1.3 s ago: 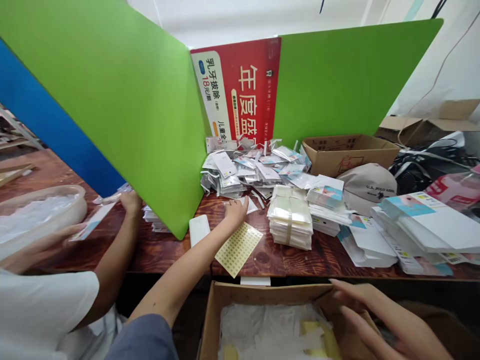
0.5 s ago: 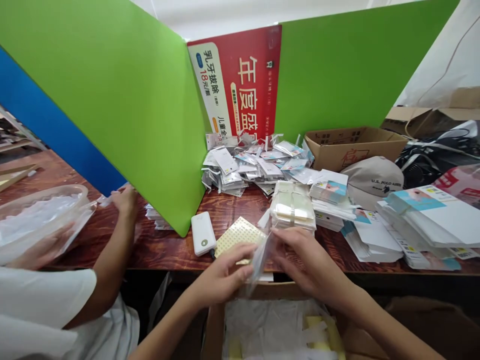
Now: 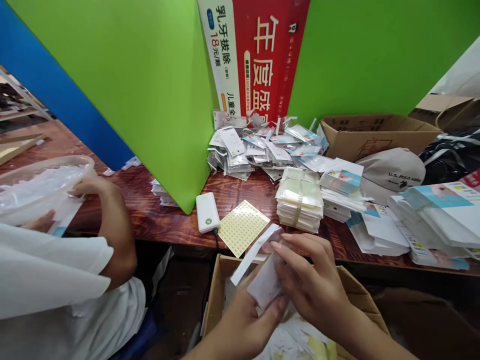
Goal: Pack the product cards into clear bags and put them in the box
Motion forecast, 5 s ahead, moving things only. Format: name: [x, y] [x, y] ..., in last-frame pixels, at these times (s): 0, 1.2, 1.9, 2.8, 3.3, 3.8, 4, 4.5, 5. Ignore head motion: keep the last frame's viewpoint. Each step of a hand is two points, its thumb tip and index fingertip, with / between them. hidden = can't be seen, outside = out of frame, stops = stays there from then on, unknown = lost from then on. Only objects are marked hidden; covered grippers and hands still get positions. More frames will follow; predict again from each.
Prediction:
product card in clear bag: [264, 278] [276, 296] [276, 328] [256, 315] [263, 302] [270, 289] [261, 292] [237, 265] [242, 244]
left hand: [287, 302]/[287, 258] [284, 314]/[289, 271] [267, 285]/[270, 262] [242, 289]/[242, 281] unknown
right hand: [288, 263]/[274, 250] [302, 299]/[281, 294] [271, 267]/[261, 259] [273, 281]/[262, 266] unknown

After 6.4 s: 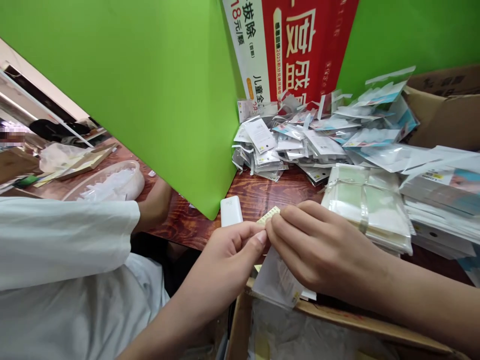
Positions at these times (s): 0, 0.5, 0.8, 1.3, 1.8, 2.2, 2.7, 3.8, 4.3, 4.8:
product card in clear bag: [279, 278] [267, 266] [268, 269] [272, 260] [257, 278] [262, 304] outside outside hidden hidden
yellow sticker sheet: [270, 217] [268, 226] [271, 236] [276, 256] stops
left hand: [273, 228]/[290, 237] [256, 228]/[268, 236] [258, 225]/[268, 243] [256, 220]/[263, 233] [251, 233]/[260, 240] [230, 274]/[245, 256] [249, 311]/[259, 296] outside/[291, 285] [318, 165]/[322, 146] [322, 161]/[326, 147]
right hand: [276, 239]/[282, 247] [265, 215]/[264, 223] [262, 231]/[265, 240] [252, 214]/[255, 222] [245, 211]/[251, 225] [267, 216]/[263, 240] [305, 335]/[286, 322] outside unknown

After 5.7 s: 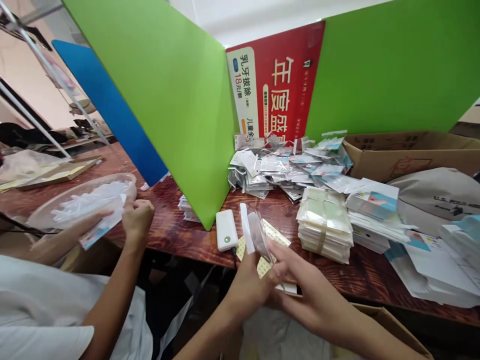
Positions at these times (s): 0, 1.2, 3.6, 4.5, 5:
product card in clear bag: [255, 235] [286, 301] [246, 305] [292, 334] [373, 327]
left hand: [290, 266]/[272, 231] [261, 306]/[288, 260] [236, 272]/[228, 263] [258, 311]/[263, 318] unknown
right hand: [273, 292]/[262, 246] [297, 319]/[261, 284] unknown

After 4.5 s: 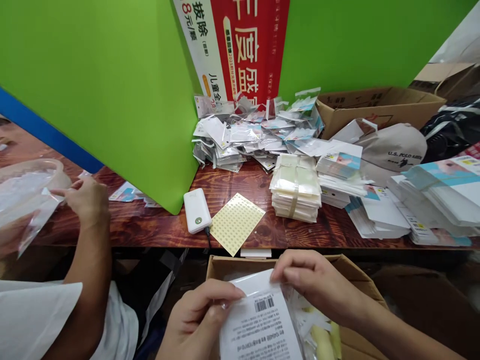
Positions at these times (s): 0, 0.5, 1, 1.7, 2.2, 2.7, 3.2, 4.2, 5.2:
product card in clear bag: [259, 322] [331, 293] hidden hidden hidden hidden hidden hidden hidden
product card in clear bag: hidden hidden [295, 135] [265, 268] [296, 334] [271, 332] [243, 335] outside hidden
right hand: [283, 276]/[274, 282] [314, 283]/[303, 272] unknown

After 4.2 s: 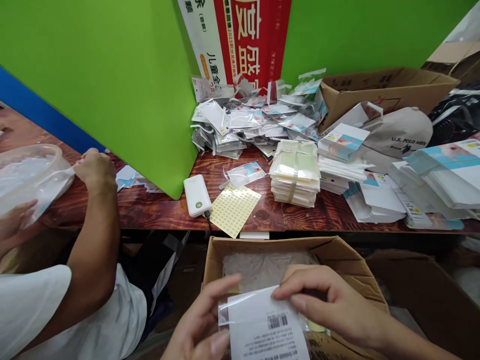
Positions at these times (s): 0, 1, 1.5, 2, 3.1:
product card in clear bag: [245, 174] [245, 174] [226, 172] [260, 225] [267, 278]

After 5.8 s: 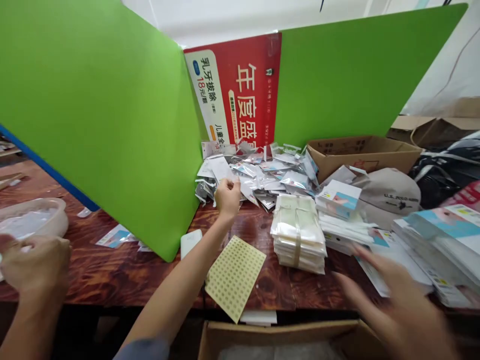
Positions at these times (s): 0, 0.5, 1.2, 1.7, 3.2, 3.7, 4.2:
product card in clear bag: [224, 173] outside outside outside outside hidden hidden
product card in clear bag: hidden [222, 181] [222, 181] [222, 181] [222, 181] [224, 174] [250, 206]
left hand: [241, 179]/[241, 185] outside outside outside outside/[236, 342] [235, 193]/[229, 187] [238, 216]/[233, 214]
right hand: [329, 268]/[333, 237] outside outside outside/[278, 351] outside unknown

